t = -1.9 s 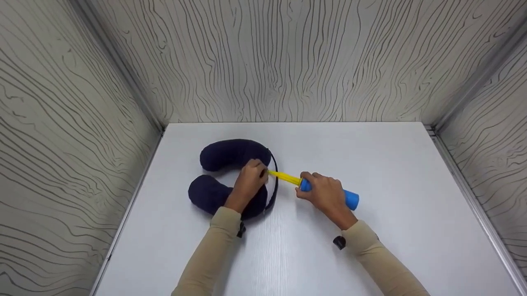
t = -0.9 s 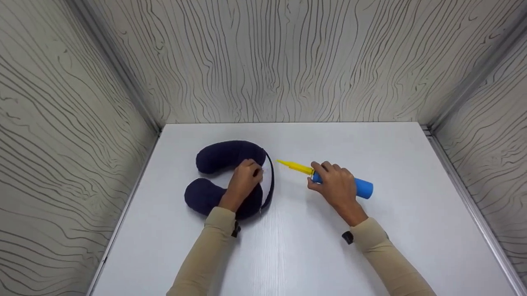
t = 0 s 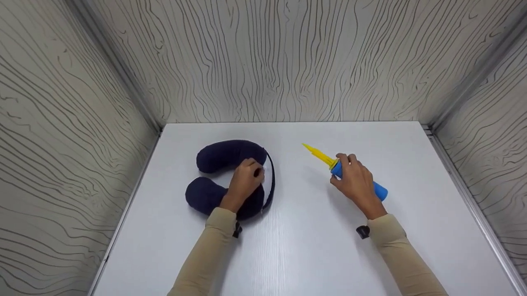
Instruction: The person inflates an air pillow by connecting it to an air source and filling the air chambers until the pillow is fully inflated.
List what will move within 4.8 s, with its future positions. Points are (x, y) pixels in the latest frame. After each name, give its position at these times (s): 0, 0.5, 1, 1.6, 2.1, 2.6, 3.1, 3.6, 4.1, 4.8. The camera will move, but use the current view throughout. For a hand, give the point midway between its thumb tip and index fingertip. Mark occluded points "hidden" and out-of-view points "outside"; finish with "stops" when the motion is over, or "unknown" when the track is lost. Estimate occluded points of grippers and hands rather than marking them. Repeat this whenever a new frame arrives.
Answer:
navy U-shaped neck pillow: (239, 164) (239, 164) (240, 165) (240, 165) (240, 165) (240, 165) (240, 165) (240, 165) (241, 165) (251, 164)
blue hand pump with yellow nozzle: (349, 176) (357, 171) (364, 168) (378, 166) (389, 170) (395, 176) stops
left hand: (269, 176) (269, 177) (269, 177) (270, 178) (270, 177) (269, 178) (269, 178) (269, 178) (271, 177) (281, 175)
right hand: (341, 173) (353, 171) (362, 165) (382, 167) (394, 171) (399, 179) (401, 179) (401, 178) (398, 166) (345, 159)

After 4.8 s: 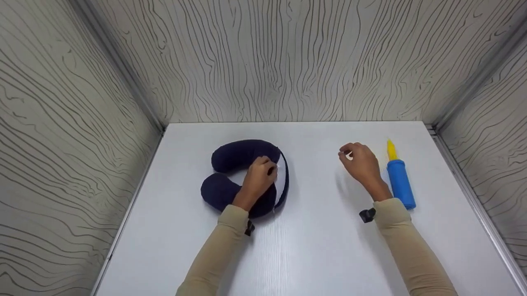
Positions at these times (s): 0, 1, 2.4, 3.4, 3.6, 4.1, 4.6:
navy U-shaped neck pillow: (253, 164) (265, 164) stops
left hand: (283, 174) (295, 175) stops
right hand: (347, 159) (304, 170) (296, 175) (297, 178) stops

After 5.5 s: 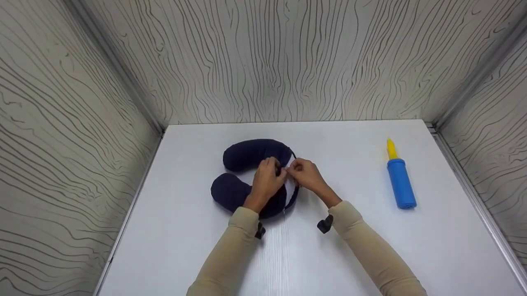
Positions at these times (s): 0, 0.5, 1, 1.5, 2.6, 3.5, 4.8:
right hand: (294, 178) (291, 175) (298, 171) (305, 172) (306, 180) (293, 206) (291, 212)

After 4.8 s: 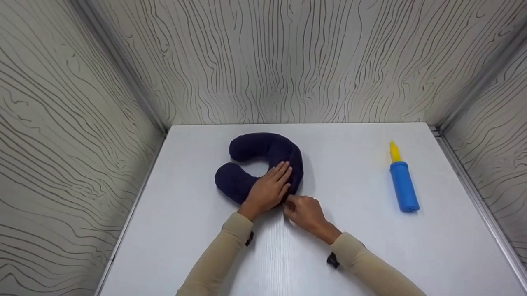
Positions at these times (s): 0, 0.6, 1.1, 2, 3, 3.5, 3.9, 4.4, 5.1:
right hand: (293, 214) (298, 210) (302, 210) (307, 203) (314, 187) (315, 185) (316, 187) (318, 193) (304, 201)

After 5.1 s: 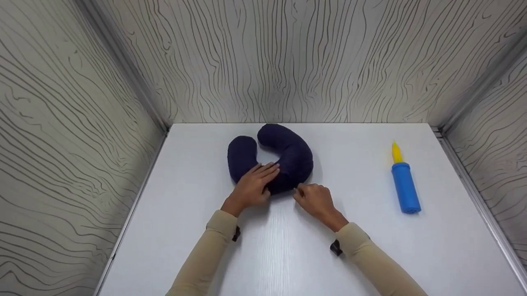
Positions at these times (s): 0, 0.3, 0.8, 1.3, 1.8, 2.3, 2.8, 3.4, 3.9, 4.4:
left hand: (280, 184) (295, 179) (299, 182) unknown
right hand: (305, 202) (304, 203) (303, 206) (310, 202) (317, 197) (321, 193) (324, 191) (327, 187) stops

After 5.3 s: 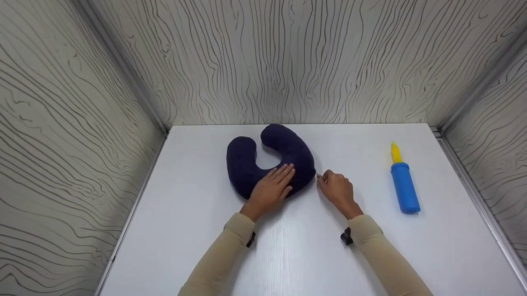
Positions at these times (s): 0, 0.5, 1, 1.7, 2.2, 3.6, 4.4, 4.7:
navy U-shaped neck pillow: (278, 170) (278, 170) (277, 170) (281, 162) (297, 154) (297, 143) stops
left hand: (299, 186) (297, 183) (289, 181) (287, 172) (274, 147) (268, 153) (267, 159) (266, 162)
right hand: (327, 187) (311, 188) (306, 181) (309, 171) (325, 150) (344, 148) (336, 171) (339, 166)

